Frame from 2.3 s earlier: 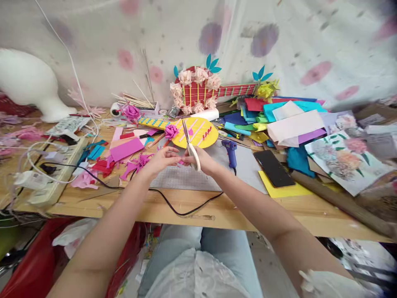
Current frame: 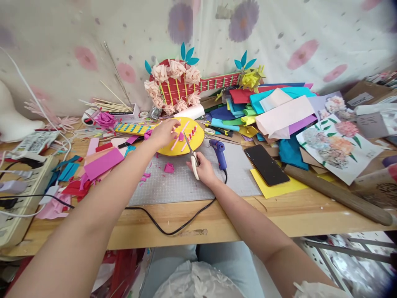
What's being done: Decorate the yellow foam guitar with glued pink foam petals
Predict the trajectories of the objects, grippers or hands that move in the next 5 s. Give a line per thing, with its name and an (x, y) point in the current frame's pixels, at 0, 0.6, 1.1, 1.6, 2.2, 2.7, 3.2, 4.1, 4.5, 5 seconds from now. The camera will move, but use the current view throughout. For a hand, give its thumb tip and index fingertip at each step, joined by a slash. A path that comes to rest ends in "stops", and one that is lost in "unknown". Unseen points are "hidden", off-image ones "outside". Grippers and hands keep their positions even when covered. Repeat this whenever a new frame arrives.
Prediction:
white-handled scissors: (192, 154) (195, 156) (194, 156) (187, 160) (188, 158) (189, 158) (185, 162) (178, 157) (184, 156) (176, 144)
pink foam piece, petal-sized: (169, 167) (169, 167) (170, 167) (174, 166) (181, 167) (181, 167) (169, 165) (170, 169) (161, 160) (166, 160)
small pink foam square: (169, 169) (169, 169) (171, 168) (175, 168) (183, 170) (183, 172) (182, 180) stops
left hand: (175, 134)/(180, 127) (166, 168)/(163, 162) (171, 170)/(167, 162) (179, 168)/(175, 163) (185, 172)/(181, 166) (182, 170)/(179, 165) (170, 165)/(163, 162) (174, 171)/(172, 166) (161, 159)/(153, 160) (169, 160)/(157, 160)
right hand: (188, 163)/(194, 163) (190, 164)/(196, 163) (190, 165)/(197, 164) (185, 173)/(189, 166) (185, 168)/(192, 164) (186, 167)/(193, 165) (185, 172)/(190, 168) (178, 165)/(181, 160) (178, 167)/(186, 163) (166, 161)/(175, 153)

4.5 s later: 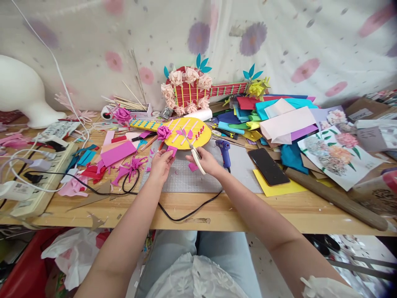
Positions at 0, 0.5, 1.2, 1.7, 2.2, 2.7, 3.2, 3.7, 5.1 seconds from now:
white-handled scissors: (193, 150) (187, 138) (191, 139) (189, 152) (186, 152) (184, 153) (181, 156) (177, 160) (176, 159)
pink foam piece, petal-sized: (172, 151) (177, 152) (177, 151) (172, 143) (175, 146) (173, 147) (168, 150) (163, 155) (161, 157)
left hand: (173, 150)/(165, 151) (180, 152)/(168, 152) (178, 153)/(168, 152) (172, 144)/(170, 143) (175, 148)/(172, 146) (173, 149)/(171, 148) (168, 152)/(166, 150) (161, 156)/(160, 153) (162, 157)/(161, 151)
right hand: (187, 159)/(194, 157) (177, 152)/(185, 146) (180, 150)/(189, 147) (185, 158)/(194, 165) (182, 159)/(191, 163) (180, 160)/(192, 163) (178, 164)/(189, 165) (175, 166)/(186, 167) (175, 165)/(184, 166)

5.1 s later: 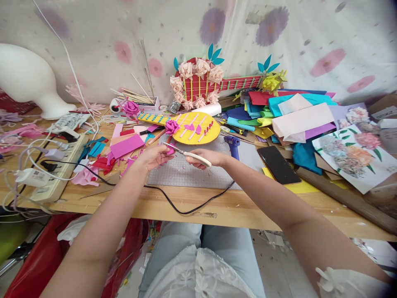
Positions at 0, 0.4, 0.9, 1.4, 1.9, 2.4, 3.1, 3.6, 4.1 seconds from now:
white-handled scissors: (185, 153) (180, 152) (187, 146) (189, 146) (197, 136) (197, 137) (195, 145) (190, 146) hidden
pink foam piece, petal-sized: (170, 151) (167, 151) (178, 152) (179, 151) (184, 144) (186, 144) (172, 136) (177, 137) (178, 140)
left hand: (170, 150)/(169, 145) (167, 151)/(161, 146) (178, 151)/(168, 145) (180, 151)/(171, 144) (181, 145)/(175, 144) (186, 145)/(175, 144) (173, 139)/(170, 138) (178, 139)/(175, 138) (179, 142)/(177, 140)
right hand: (184, 159)/(192, 161) (177, 154)/(184, 161) (177, 151)/(177, 151) (180, 153)/(180, 150) (182, 146)/(192, 142) (185, 146)/(193, 143) (191, 157)/(199, 156) (184, 152)/(193, 156) unknown

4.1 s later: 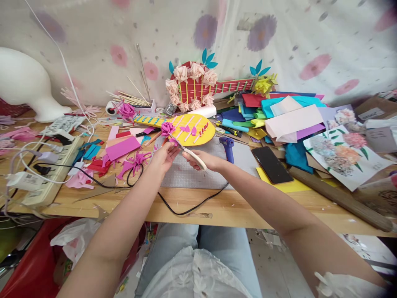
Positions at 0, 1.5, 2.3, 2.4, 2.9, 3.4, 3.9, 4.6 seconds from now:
pink foam piece, petal-sized: (174, 142) (166, 150) (168, 152) (169, 152) stops
left hand: (174, 144)/(172, 142) (167, 152)/(166, 146) (169, 152)/(168, 148) (169, 152)/(168, 148) (172, 152)/(160, 149) stops

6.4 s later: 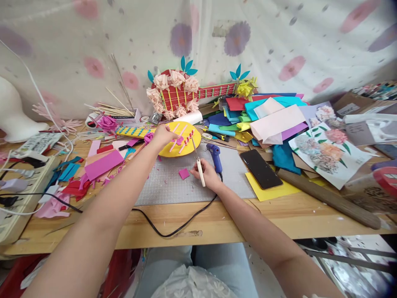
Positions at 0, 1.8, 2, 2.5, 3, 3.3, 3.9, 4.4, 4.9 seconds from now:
white-handled scissors: (198, 162) (200, 160) (201, 159) (219, 154) (234, 150) (227, 158) (225, 159) (225, 167) (225, 167)
thin pink foam scrap: hidden (144, 176) (144, 176) (144, 176) (144, 176) (145, 177) (164, 164) (171, 174) (172, 170)
left hand: (180, 139)/(169, 129) (155, 138)/(156, 135) (135, 149)/(136, 148) (137, 170)/(138, 168) (144, 182)/(141, 179) (145, 184)/(140, 180) (171, 166)/(167, 165) (173, 172)/(165, 167) (169, 169)/(164, 166)

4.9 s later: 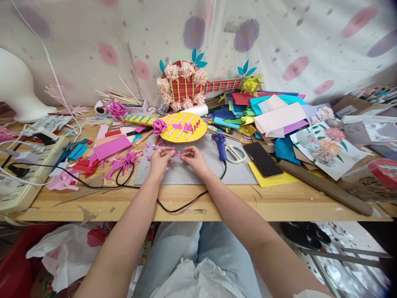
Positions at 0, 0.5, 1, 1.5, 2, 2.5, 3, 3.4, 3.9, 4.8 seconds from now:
white-handled scissors: (230, 149) (230, 149) (230, 149) (230, 149) (231, 148) (201, 135) (178, 154) (178, 153) (179, 152) (192, 143)
thin pink foam scrap: (178, 155) (169, 152) (176, 153) (173, 150) (170, 144) (168, 143) (165, 143) (166, 144) (166, 145) (184, 157)
left hand: (176, 151)/(171, 149) (170, 150)/(165, 150) (177, 152)/(175, 150) (176, 149)/(173, 151) (171, 142)/(168, 144) (167, 141)/(166, 143) (164, 143)/(164, 143) (165, 144)/(164, 144) (166, 146)/(163, 147) (185, 157)/(182, 155)
right hand: (180, 157)/(184, 151) (168, 161)/(172, 150) (176, 157)/(181, 151) (202, 145)/(204, 143) (231, 153)/(235, 152) (196, 147)/(205, 140) (173, 165)/(183, 160) (173, 165)/(184, 160) (176, 161)/(185, 161) (182, 153)/(188, 150)

